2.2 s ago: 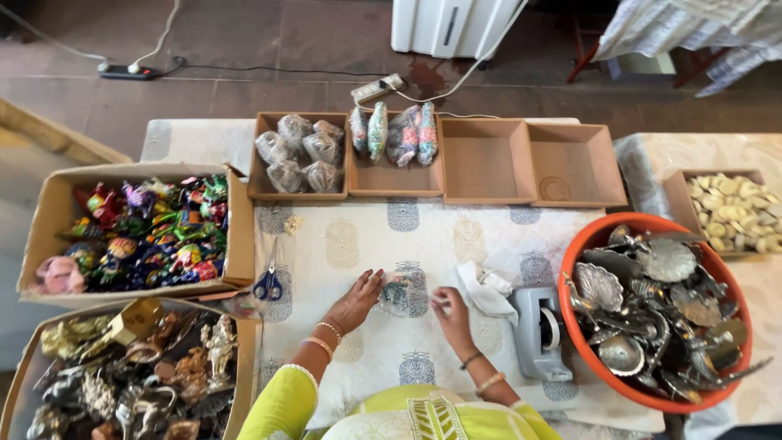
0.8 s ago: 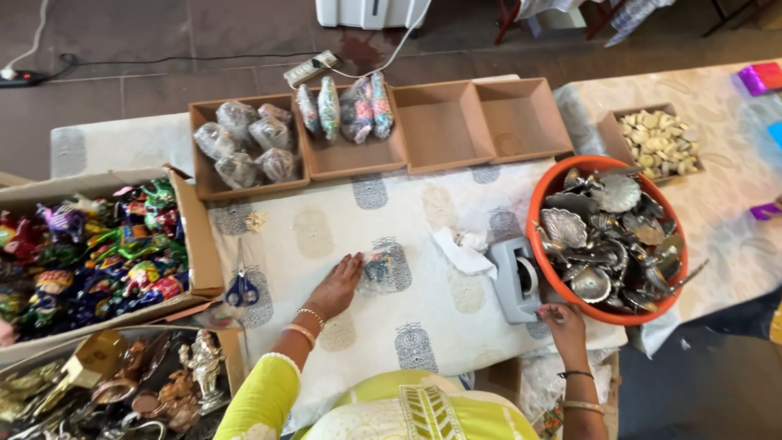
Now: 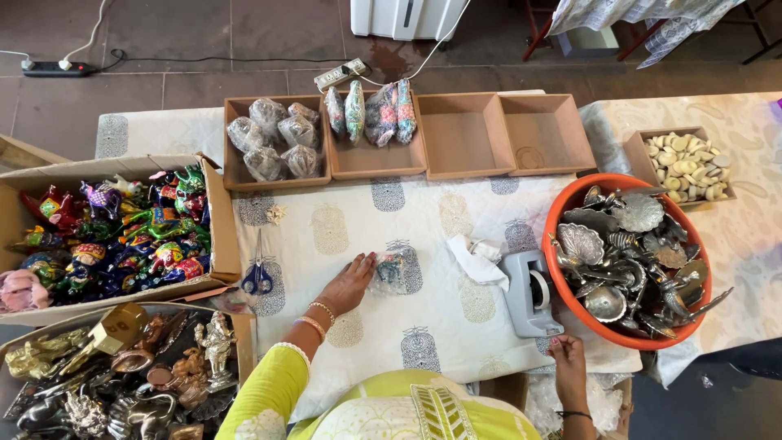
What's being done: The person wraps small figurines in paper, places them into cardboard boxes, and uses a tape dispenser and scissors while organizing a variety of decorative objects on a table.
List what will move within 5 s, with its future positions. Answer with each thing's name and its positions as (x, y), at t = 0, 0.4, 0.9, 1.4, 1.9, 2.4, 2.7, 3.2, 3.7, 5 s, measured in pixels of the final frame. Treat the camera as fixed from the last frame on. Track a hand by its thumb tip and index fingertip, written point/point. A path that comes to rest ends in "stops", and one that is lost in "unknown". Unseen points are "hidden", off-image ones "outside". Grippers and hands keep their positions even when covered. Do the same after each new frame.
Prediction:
left hand: (356, 283)/(371, 261) (357, 285)/(372, 261) (359, 289)/(372, 263) (367, 291)/(370, 269) (367, 292)/(371, 270) (365, 282)/(373, 271) (378, 278)/(382, 268) (381, 283)/(384, 266) (385, 282)/(388, 266) (387, 285)/(389, 268)
right hand: (555, 339)/(557, 336) (524, 341)/(522, 345) (396, 277)/(399, 278) (374, 261)/(379, 259) (377, 264)/(381, 253) (422, 272)/(425, 268) (403, 288)/(408, 277) (404, 278)/(410, 271) (396, 288)/(404, 278) (402, 284)/(405, 275)

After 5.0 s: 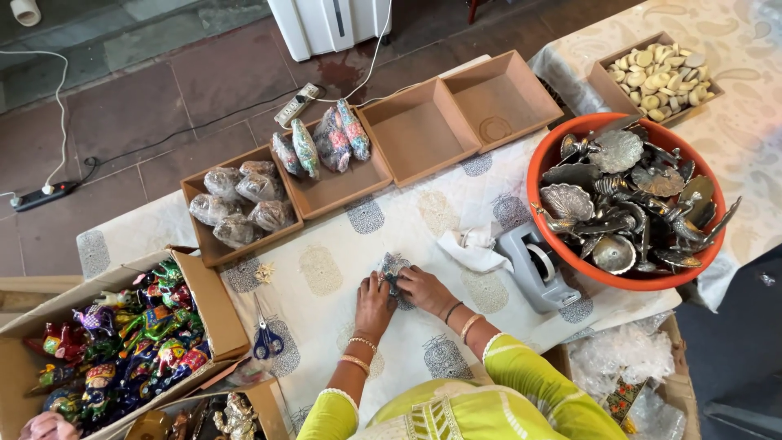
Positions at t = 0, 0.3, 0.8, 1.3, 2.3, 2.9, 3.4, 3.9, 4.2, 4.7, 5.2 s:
plastic-wrapped teal elephant figurine: (392, 279) (391, 278) (393, 278) (391, 275) (395, 277) (399, 278) (405, 275) (402, 274) (400, 271) (415, 302) (412, 294)
left hand: (390, 301)/(385, 284) (393, 300)/(386, 281) (390, 300)/(385, 283) (392, 302)/(385, 279) (392, 298)/(384, 274) (396, 299)/(390, 280) (397, 301)/(408, 284) (399, 301)/(408, 283) (401, 294)/(406, 277) (409, 293)/(411, 285) (406, 290)/(399, 275)
right hand: (401, 295)/(400, 286) (401, 290)/(396, 280) (408, 290)/(397, 280) (402, 289)/(397, 282) (403, 297)/(404, 290) (410, 295)/(408, 291) (421, 306)/(411, 289) (448, 294)/(444, 286) (441, 303)/(438, 284) (419, 299)/(411, 282) (423, 299)/(415, 289)

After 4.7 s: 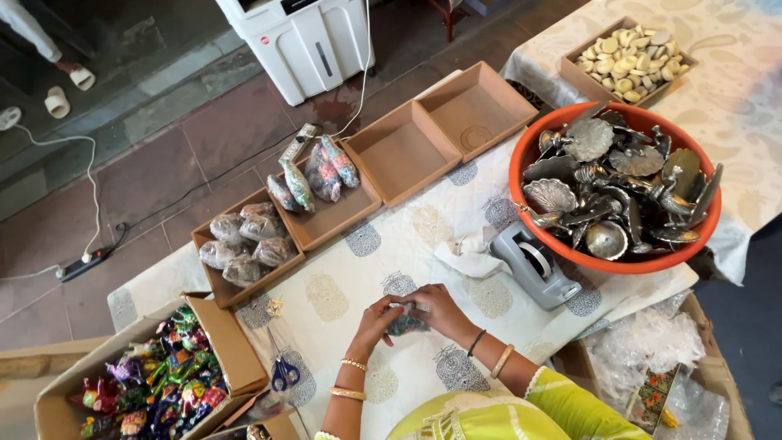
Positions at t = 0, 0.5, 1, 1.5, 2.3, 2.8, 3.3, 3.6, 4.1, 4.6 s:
plastic-wrapped teal elephant figurine: (406, 320) (403, 312) (396, 316) (389, 304) (395, 202) (344, 159) (320, 154) (325, 158) stops
plastic-wrapped pink and purple figurine: (323, 175) (323, 175) (323, 175) (323, 175) (320, 166) (310, 160) (309, 159) (309, 157) (308, 153) (306, 148)
plastic-wrapped pink and turquoise figurine: (341, 163) (341, 163) (341, 163) (341, 163) (341, 163) (341, 163) (341, 163) (341, 163) (339, 144) (330, 131)
left hand: (400, 311)/(403, 303) (395, 309)/(391, 295) (392, 325)/(396, 309) (386, 313)/(380, 290) (348, 190)/(350, 185) (334, 193)/(329, 178) (332, 196)/(328, 182) (331, 192)/(329, 181) stops
right hand: (410, 317)/(401, 301) (418, 315)/(411, 307) (413, 319)/(408, 298) (409, 315)/(396, 296) (405, 221)/(412, 205) (349, 183)/(357, 167) (341, 175)/(337, 155) (340, 177)/(338, 158) (353, 175)/(351, 162) (347, 166)/(337, 152)

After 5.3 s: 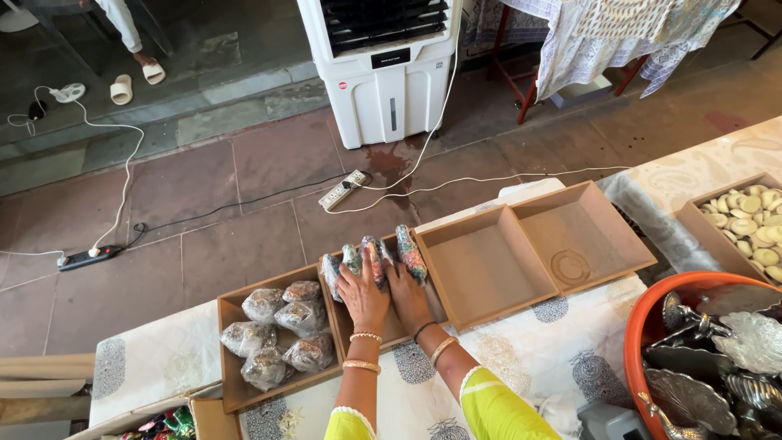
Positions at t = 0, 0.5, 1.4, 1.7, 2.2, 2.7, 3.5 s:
plastic-wrapped teal elephant figurine: (386, 259) (398, 284) (415, 282) (367, 258) (349, 270) stops
plastic-wrapped green figurine: (352, 262) (352, 259) (374, 255) (374, 256) (373, 257) (375, 267) (363, 265)
plastic-wrapped pink and purple figurine: (371, 259) (376, 259) (391, 255) (389, 256) (389, 256) (391, 265) (379, 266)
plastic-wrapped pink and turquoise figurine: (411, 254) (411, 254) (411, 254) (411, 254) (411, 254) (403, 251) (394, 252)
left hand: (377, 283)/(362, 247) (386, 285)/(364, 245) (395, 273)/(370, 244) (367, 294)/(352, 281) (350, 300)/(347, 279) (378, 301)/(357, 272) (378, 297)/(371, 269)
right hand: (393, 284)/(387, 259) (406, 308)/(400, 288) (424, 304)/(427, 279) (372, 279)/(369, 256) (369, 296)/(356, 278) (387, 294)/(399, 246) (385, 299)/(385, 249)

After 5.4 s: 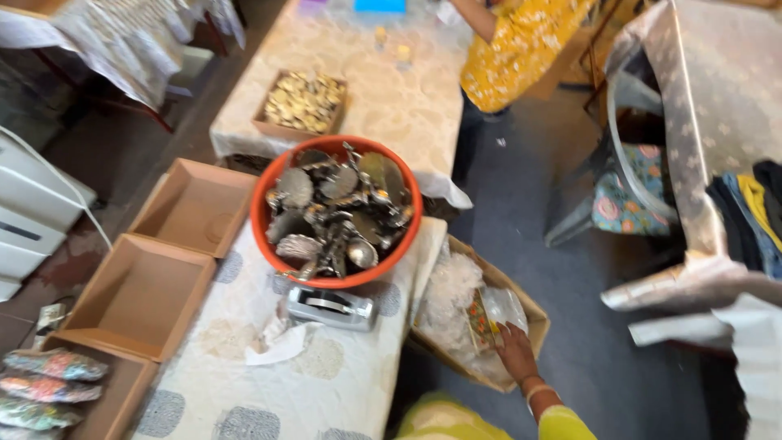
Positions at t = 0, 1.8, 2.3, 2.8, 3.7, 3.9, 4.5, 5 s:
clear plastic wrapping sheet: hidden hidden hidden (435, 311) (395, 324) (384, 328) (359, 366) (370, 348)
floral painted rectangular box: (481, 325) (481, 325) (481, 325) (481, 325) (476, 293) (480, 324) stops
bunch of crumpled plastic wrap: (450, 293) (431, 296) (449, 287) (451, 278) (446, 285) (440, 279) (448, 278) (448, 316)
right hand: (494, 342)/(496, 321) (434, 310)/(437, 277) (502, 282)/(499, 280) (455, 310)/(448, 299) (474, 289)/(479, 287) (416, 326)/(422, 321) (425, 324)/(418, 322) (388, 334)/(381, 321)

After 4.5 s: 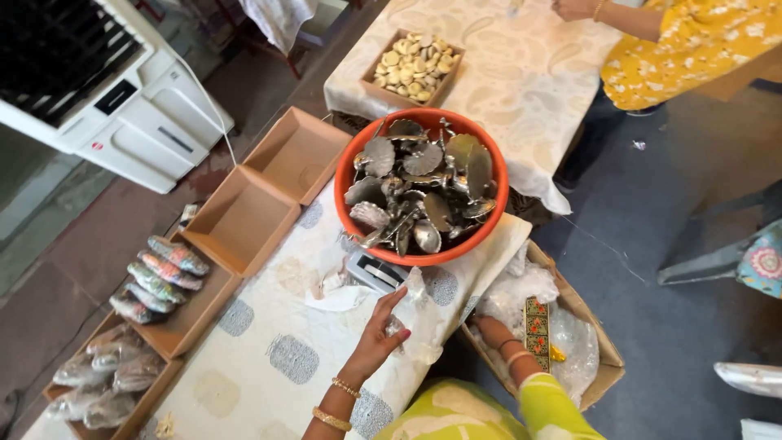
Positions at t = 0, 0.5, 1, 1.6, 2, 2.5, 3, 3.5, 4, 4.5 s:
clear plastic wrapping sheet: (415, 318) (427, 311) (419, 321) (391, 354) (361, 363) (313, 363) (329, 347) (330, 352) stops
bunch of crumpled plastic wrap: (516, 291) (507, 317) stops
left hand: (410, 334)/(407, 290) (422, 335)/(412, 283) (394, 344)/(388, 313) (392, 362)/(381, 328) (353, 356)/(343, 364) (280, 374)/(272, 374) (347, 380)/(336, 354) (341, 385)/(324, 344) (340, 389)/(334, 349) (314, 375)/(321, 373)
right hand: (478, 325)/(471, 321) (446, 308)/(443, 296) (439, 286)/(439, 280) (380, 354)/(380, 345) (380, 357)/(378, 355) (352, 327)/(352, 330) (341, 329)/(345, 325) (344, 328)/(350, 325) (345, 374)/(340, 354) (320, 331)/(319, 330)

